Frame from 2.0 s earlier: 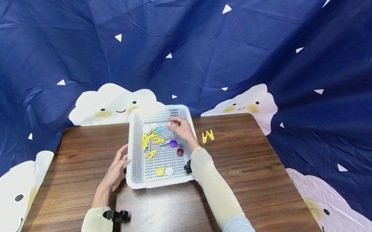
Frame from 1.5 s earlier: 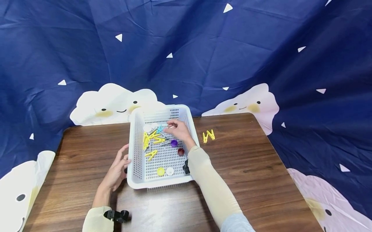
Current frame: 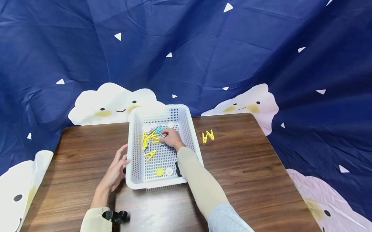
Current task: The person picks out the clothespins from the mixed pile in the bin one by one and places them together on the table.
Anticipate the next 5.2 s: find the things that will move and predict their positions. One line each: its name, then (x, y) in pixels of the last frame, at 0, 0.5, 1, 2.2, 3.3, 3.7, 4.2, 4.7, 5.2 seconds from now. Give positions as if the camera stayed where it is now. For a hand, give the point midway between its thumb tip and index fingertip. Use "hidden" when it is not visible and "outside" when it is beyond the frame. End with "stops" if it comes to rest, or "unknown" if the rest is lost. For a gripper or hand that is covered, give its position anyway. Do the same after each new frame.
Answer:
gray clothespin: (162, 137) (162, 136) (163, 134) (163, 128) (168, 121) (172, 118) (176, 115) (181, 113) (185, 112)
right hand: (164, 137) (165, 137) (166, 135) (165, 128) (171, 121) (175, 118) (179, 116) (183, 114) (188, 113)

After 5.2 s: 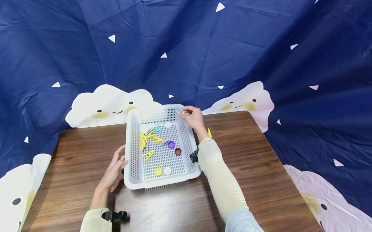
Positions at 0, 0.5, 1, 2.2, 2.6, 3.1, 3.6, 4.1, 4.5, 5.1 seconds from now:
gray clothespin: (181, 111) (184, 111) (188, 110) (200, 115) (204, 117) (207, 121) (209, 124) (211, 127) (213, 129) (214, 131)
right hand: (184, 112) (187, 112) (191, 111) (205, 116) (209, 118) (211, 122) (214, 124) (216, 128) (218, 130) (219, 131)

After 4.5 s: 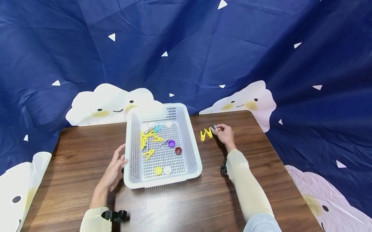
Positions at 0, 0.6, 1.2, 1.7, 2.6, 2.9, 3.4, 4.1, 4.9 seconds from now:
right hand: (218, 129) (220, 131) (219, 131) (219, 131) (220, 124) (217, 121) (212, 118) (208, 111) (196, 106)

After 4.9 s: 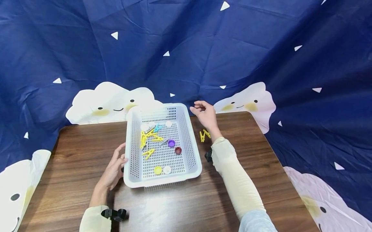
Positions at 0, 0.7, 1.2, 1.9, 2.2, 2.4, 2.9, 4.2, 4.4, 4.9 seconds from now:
right hand: (197, 106) (187, 106) (182, 108) (174, 115) (171, 119) (170, 120) (166, 125) (163, 129) stops

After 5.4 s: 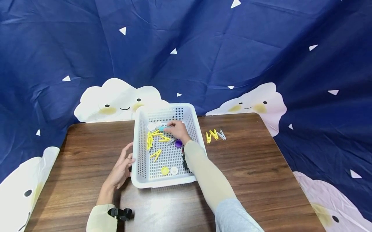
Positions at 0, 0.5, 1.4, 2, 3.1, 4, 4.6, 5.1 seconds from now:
light blue clothespin: (163, 128) (164, 125) (168, 119) (172, 115) (186, 107) (196, 104) (201, 107) (205, 112)
right hand: (170, 128) (170, 124) (175, 119) (180, 116) (193, 108) (203, 105) (208, 109) (212, 114)

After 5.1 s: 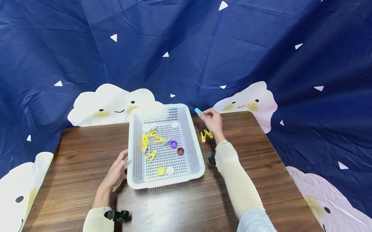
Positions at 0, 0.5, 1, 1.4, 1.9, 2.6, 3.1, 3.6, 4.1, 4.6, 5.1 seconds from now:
light blue clothespin: (199, 112) (203, 119) (206, 122) (206, 124) (205, 125) (205, 126) (203, 126) (203, 126) (203, 126) (203, 126) hidden
right hand: (205, 114) (209, 120) (212, 124) (212, 126) (211, 126) (211, 124) (209, 122) (206, 116) (204, 112) (200, 109) (195, 107)

